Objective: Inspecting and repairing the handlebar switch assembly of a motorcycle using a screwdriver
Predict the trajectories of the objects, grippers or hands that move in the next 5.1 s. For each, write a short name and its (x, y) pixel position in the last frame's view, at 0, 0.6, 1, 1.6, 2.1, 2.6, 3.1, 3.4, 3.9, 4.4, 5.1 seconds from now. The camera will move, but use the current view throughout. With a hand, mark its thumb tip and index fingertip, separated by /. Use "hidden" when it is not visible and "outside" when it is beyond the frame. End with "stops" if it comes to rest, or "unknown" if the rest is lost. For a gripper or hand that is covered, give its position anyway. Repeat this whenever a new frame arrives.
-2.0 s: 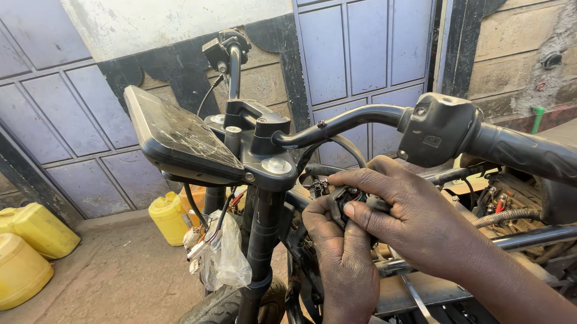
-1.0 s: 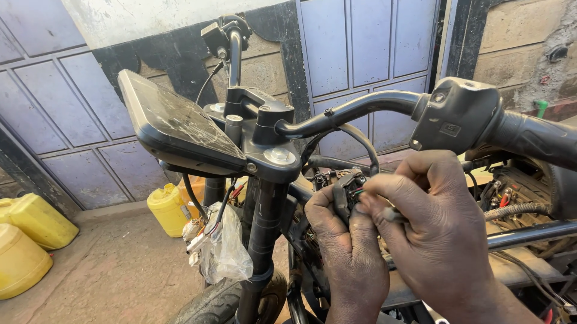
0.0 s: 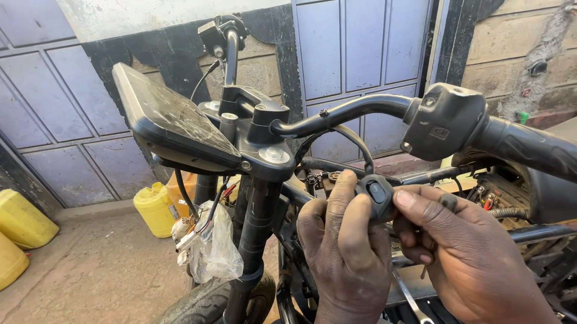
black wired switch housing: (375, 196) (381, 197) (375, 204) (358, 206) (371, 202) (374, 196) (379, 194) (382, 186) (381, 191) stops
black-handled screwdriver: (444, 211) (439, 207) (444, 224) (452, 242) hidden hidden hidden hidden hidden hidden hidden
left hand: (369, 211)/(367, 198) (381, 216)/(373, 219) (368, 224)/(361, 221) (377, 217)/(348, 198) (379, 207)/(361, 173) (373, 212)/(355, 169) (371, 200)/(363, 170) (376, 194)/(380, 169) (369, 184)/(377, 177) (366, 177)/(371, 169) (367, 188)/(369, 176)
right hand: (402, 195)/(392, 211) (396, 208)/(385, 197) (403, 212)/(389, 198) (402, 250)/(368, 208) (405, 252)/(402, 211) (382, 197)/(370, 201) (389, 193)/(373, 200) (395, 189)/(378, 187) (394, 191)/(387, 175) (393, 189)/(387, 174) (393, 191)/(386, 182)

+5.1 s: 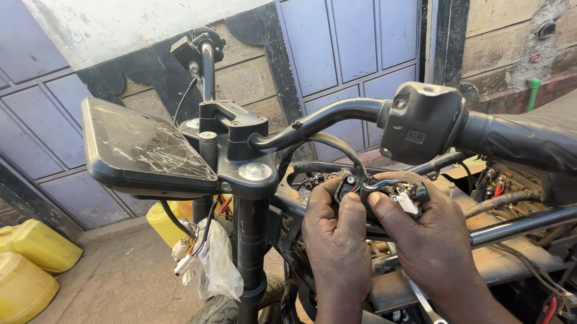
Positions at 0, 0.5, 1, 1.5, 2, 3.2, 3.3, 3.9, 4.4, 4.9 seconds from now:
black wired switch housing: (362, 195) (363, 193) (363, 191) (349, 200) (337, 204) (325, 203) (332, 207) (338, 207) (344, 208) (344, 206)
black-handled screwdriver: hidden hidden hidden (463, 271) (378, 216) (359, 199) (359, 198) hidden hidden hidden
left hand: (349, 196)/(352, 182) (350, 191)/(349, 172) (351, 191)/(358, 178) (339, 204)/(338, 175) (330, 204)/(328, 176) (328, 214)/(311, 175) (326, 216)/(315, 173) (330, 218)/(321, 172) (345, 216)/(326, 173) (341, 215)/(322, 174)
right hand: (378, 196)/(371, 187) (371, 196)/(360, 177) (365, 196)/(357, 170) (406, 253)/(410, 204) (351, 208)/(328, 177) (332, 192)/(329, 178) (332, 193)/(330, 180) (364, 214)/(326, 191) (374, 212)/(330, 192) (364, 216)/(328, 195)

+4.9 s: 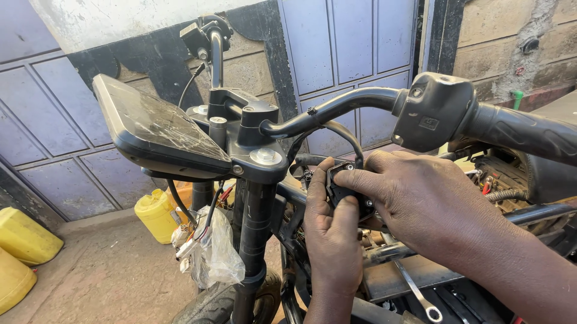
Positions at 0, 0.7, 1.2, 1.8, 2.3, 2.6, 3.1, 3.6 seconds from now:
black wired switch housing: (352, 190) (362, 190) (358, 189) (363, 197) (400, 180) (398, 183) (387, 192) (392, 192)
black-handled screwdriver: hidden hidden hidden (565, 273) (538, 298) (531, 305) (476, 257) (472, 262)
left hand: (349, 198)/(331, 160) (346, 198)/(344, 167) (356, 195)/(342, 175) (347, 195)/(338, 176) (380, 177)/(368, 161) (380, 183)/(361, 172) (371, 193)/(377, 164) (374, 193)/(379, 165)
right hand: (371, 200)/(337, 180) (369, 202)/(347, 189) (364, 203)/(341, 189) (486, 239)/(460, 219) (510, 295)/(507, 290) (500, 297)/(495, 295) (466, 267)/(466, 269) (467, 271)/(468, 271)

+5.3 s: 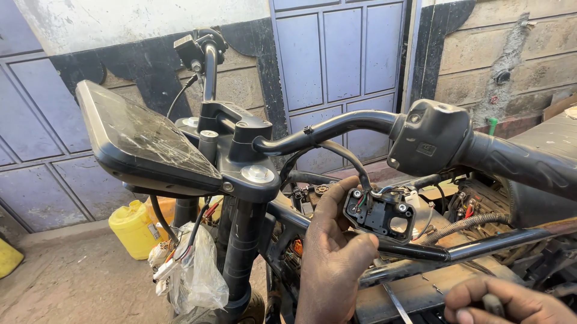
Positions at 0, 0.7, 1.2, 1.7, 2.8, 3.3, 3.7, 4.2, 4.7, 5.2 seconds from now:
black wired switch housing: (379, 214) (359, 212) (351, 213) (352, 206) (368, 219) (372, 218) (371, 216) (371, 217) (369, 208) (365, 210)
black-handled screwdriver: hidden (414, 222) (406, 222) (394, 217) (506, 295) (438, 258) (428, 247) (431, 243) (442, 237) (420, 244)
left hand: (369, 236)/(362, 181) (369, 240)/(352, 180) (369, 236)/(351, 177) (366, 232)/(349, 180) (355, 235)/(353, 181) (363, 235)/(350, 178) (357, 230)/(355, 183) (365, 233)/(346, 183) (378, 229)/(354, 187) (364, 232)/(343, 199)

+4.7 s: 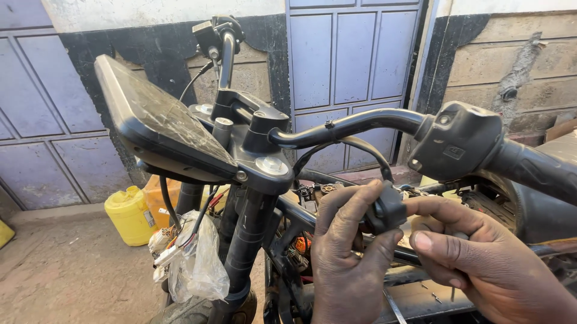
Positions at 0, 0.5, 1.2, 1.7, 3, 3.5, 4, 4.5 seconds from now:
black wired switch housing: (386, 209) (382, 210) (382, 216) (385, 215) (377, 212) stops
black-handled screwdriver: (458, 245) (434, 250) (455, 288) (490, 203) (422, 223) (426, 229) (416, 226) (427, 232)
left hand: (398, 231)/(377, 185) (383, 232)/(365, 197) (395, 238)/(360, 183) (392, 239)/(360, 182) (387, 234)/(356, 177) (384, 234)/(357, 177) (385, 236)/(357, 181) (389, 237)/(358, 182)
right hand: (415, 240)/(395, 211) (400, 236)/(407, 208) (413, 286)/(401, 227) (498, 231)/(483, 191) (431, 224)/(400, 190) (416, 236)/(399, 196) (419, 238)/(401, 203) (426, 241)/(431, 231)

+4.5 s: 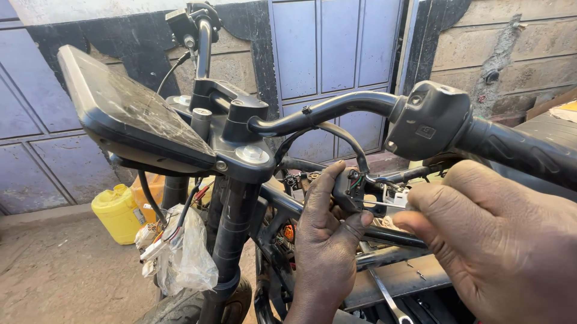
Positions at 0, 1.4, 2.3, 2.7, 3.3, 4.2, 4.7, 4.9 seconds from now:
black wired switch housing: (357, 193) (361, 193) (361, 196) (359, 192) (363, 191) (372, 193) (366, 191) (365, 192)
black-handled screwdriver: (406, 207) (427, 213) (400, 211) (480, 233) (391, 256) (467, 284) (409, 262) (405, 259)
left hand: (374, 217)/(342, 165) (376, 216)/(346, 166) (377, 219)/(349, 171) (376, 214)/(348, 166) (381, 218)/(348, 176) (380, 215)/(353, 164) stops
right hand: (404, 215)/(410, 205) (413, 219)/(406, 201) (414, 202)/(418, 206) (484, 237)/(469, 206) (396, 273)/(359, 193) outside/(444, 289) (404, 273)/(390, 236) (406, 265)/(381, 240)

